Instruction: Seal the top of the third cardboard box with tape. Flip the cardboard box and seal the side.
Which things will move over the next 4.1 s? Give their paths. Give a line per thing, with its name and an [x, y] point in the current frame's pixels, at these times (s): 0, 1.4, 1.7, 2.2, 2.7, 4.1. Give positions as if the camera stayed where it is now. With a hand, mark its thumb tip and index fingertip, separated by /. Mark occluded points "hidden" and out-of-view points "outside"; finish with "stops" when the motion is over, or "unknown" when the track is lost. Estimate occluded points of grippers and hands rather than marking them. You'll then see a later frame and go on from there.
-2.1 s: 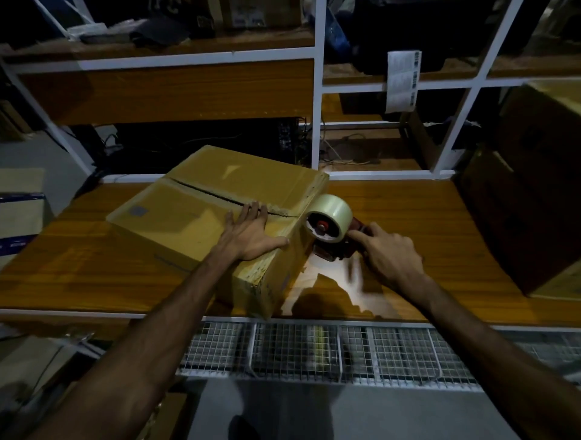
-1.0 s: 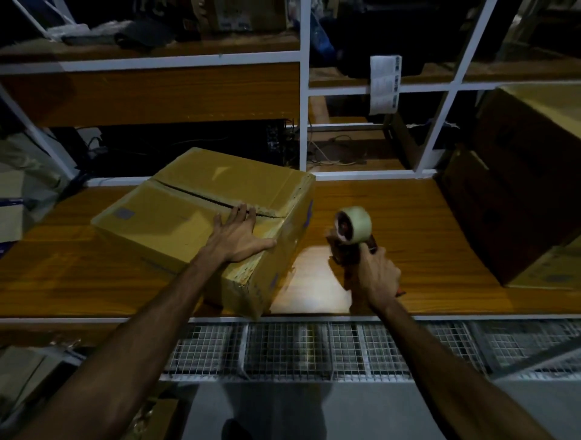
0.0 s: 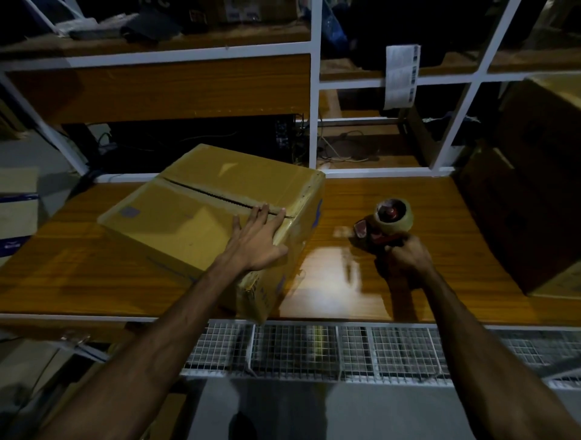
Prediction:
brown cardboard box: [220, 214] [220, 214] [220, 214] [221, 216] [220, 218] [232, 233]
left hand: [286, 246]/[283, 205] [299, 240]/[288, 219] [305, 244]/[308, 220] [234, 209]/[237, 193] [179, 179]/[164, 177] [161, 195]/[163, 217]
right hand: [388, 248]/[387, 240] [380, 252]/[390, 249] [335, 234]/[340, 226] [270, 228]/[283, 212] [246, 221]/[285, 214] [284, 216]/[326, 211]

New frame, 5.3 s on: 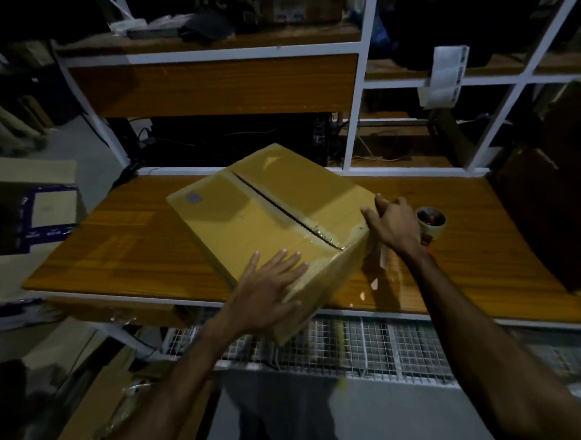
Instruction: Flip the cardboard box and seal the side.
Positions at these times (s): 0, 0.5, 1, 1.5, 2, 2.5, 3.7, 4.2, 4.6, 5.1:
red tape dispenser with clear tape roll: [427, 230] [427, 230] [427, 230] [420, 231] [419, 209] [408, 181] [373, 170] [347, 167] [296, 186] [260, 194]
left hand: [303, 298]/[306, 257] [227, 266]/[252, 238] [350, 265]/[350, 241] [381, 237]/[381, 226] [383, 204]/[376, 197] [382, 181]/[374, 181] [333, 213]/[329, 205] [313, 215]/[311, 208] [273, 240]/[275, 235] [221, 248]/[225, 239]
right hand: [363, 209]/[376, 205] [355, 243]/[374, 239] [389, 248]/[387, 244] [410, 248]/[414, 238] [414, 221]/[413, 214] [400, 198]/[405, 188] [371, 201]/[372, 187] [352, 201]/[351, 184] [312, 214]/[306, 197] [281, 225]/[274, 211]

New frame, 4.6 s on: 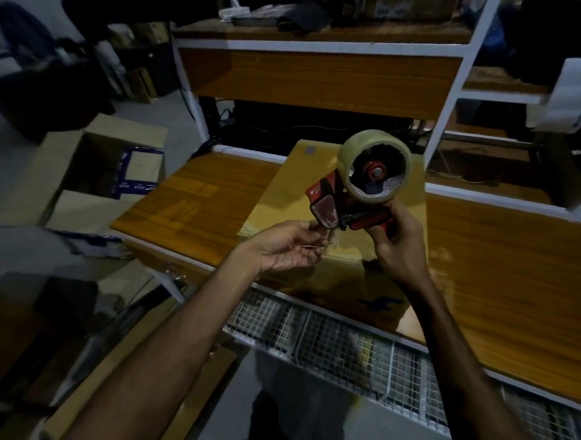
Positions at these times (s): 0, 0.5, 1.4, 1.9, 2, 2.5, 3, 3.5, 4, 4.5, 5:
red tape dispenser with clear tape roll: [359, 191] [315, 192] [314, 193] [312, 215] [310, 218] [306, 216] [309, 216] [307, 216] [309, 215] [308, 217] [366, 228]
left hand: [322, 239]/[325, 235] [271, 234]/[276, 227] [229, 221]/[232, 226] [245, 235]/[246, 239] [246, 235]/[245, 240] [241, 246]/[240, 243] [246, 245]/[241, 226] [240, 240]/[239, 240] [236, 249]/[232, 237] [251, 246]/[255, 231] [243, 244]/[251, 228]
right hand: [368, 223]/[366, 204] [333, 227]/[330, 211] [328, 227]/[329, 201] [332, 244]/[327, 223] [331, 246]/[328, 223] [327, 243]/[324, 219] [332, 243]/[328, 219] [328, 242]/[328, 219] [330, 242]/[330, 218] [329, 241]/[330, 219] [385, 255]/[388, 230]

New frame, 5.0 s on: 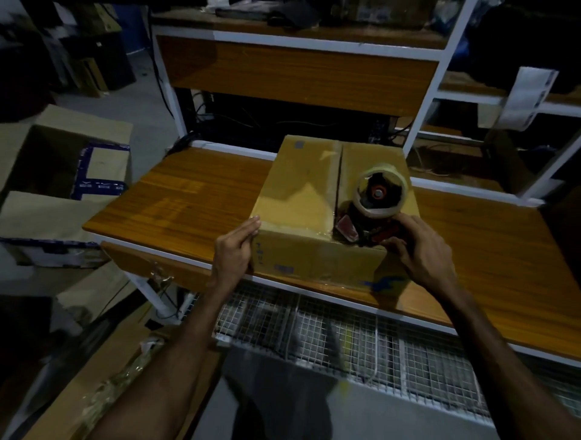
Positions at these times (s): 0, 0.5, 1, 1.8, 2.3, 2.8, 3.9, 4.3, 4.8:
red tape dispenser with clear tape roll: [373, 212] [438, 224] [440, 225] [469, 255] [434, 260] [461, 261] [436, 259] stops
left hand: [249, 235]/[257, 219] [251, 239]/[258, 222] [392, 256]/[393, 241] [350, 248]/[367, 235] [355, 249]/[367, 235] [355, 247]/[360, 234] [385, 260]/[388, 242] [386, 261]/[385, 243] [390, 262]/[386, 244]
right hand: [391, 236]/[391, 214] [456, 254]/[453, 237] [457, 256]/[454, 241] [496, 287]/[495, 264] [461, 291]/[454, 268] [473, 291]/[470, 278] [410, 260]/[409, 248] [401, 256]/[401, 258] [394, 259]/[399, 258]

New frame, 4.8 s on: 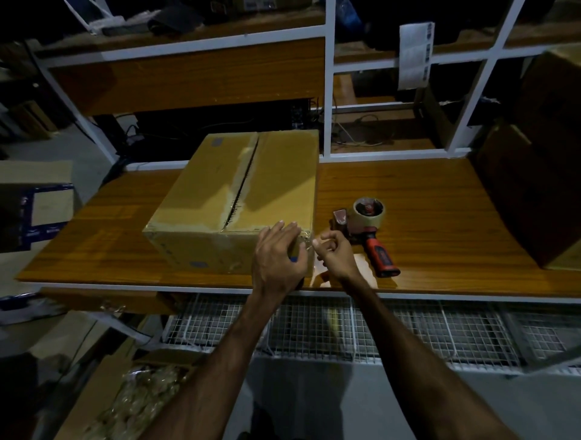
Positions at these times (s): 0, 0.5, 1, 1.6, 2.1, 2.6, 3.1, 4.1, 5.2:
left hand: [301, 245]/[297, 228] [301, 245]/[296, 227] [293, 255]/[295, 227] [277, 258]/[291, 226] [279, 257]/[292, 228] [279, 254]/[292, 227] [229, 229]/[238, 216] [147, 240]/[149, 224] [151, 240]/[147, 236]
right hand: [314, 240]/[321, 238] [308, 244]/[304, 230] [304, 242]/[306, 238] [302, 245]/[301, 241] [304, 254]/[305, 259] [307, 229]/[310, 227] [303, 225]/[305, 240] [198, 221]/[195, 221] [185, 231]/[196, 222]

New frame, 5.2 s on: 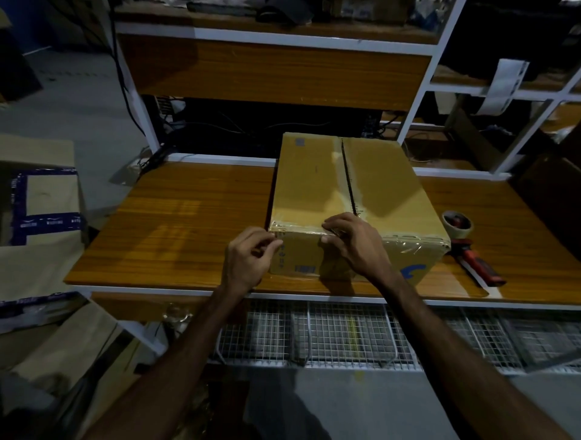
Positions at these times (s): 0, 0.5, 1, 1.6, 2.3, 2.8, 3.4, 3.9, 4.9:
brown cardboard box: [350, 204] [350, 204] [350, 204] [350, 204] [350, 204] [316, 201] [288, 207] [282, 203] [281, 211]
left hand: [276, 242]/[271, 238] [275, 236]/[268, 230] [317, 234]/[314, 233] [314, 234]/[313, 232] [316, 233]/[315, 232] [366, 268]/[356, 241] [313, 279]/[307, 259] [256, 271]/[255, 250] [273, 294]/[267, 246]
right hand: [322, 235]/[325, 225] [330, 242]/[324, 224] [378, 243]/[378, 234] [428, 248]/[436, 237] [444, 257]/[441, 237] [386, 262]/[384, 259] [366, 207]/[366, 209] [386, 208]/[393, 200] [299, 269]/[296, 271]

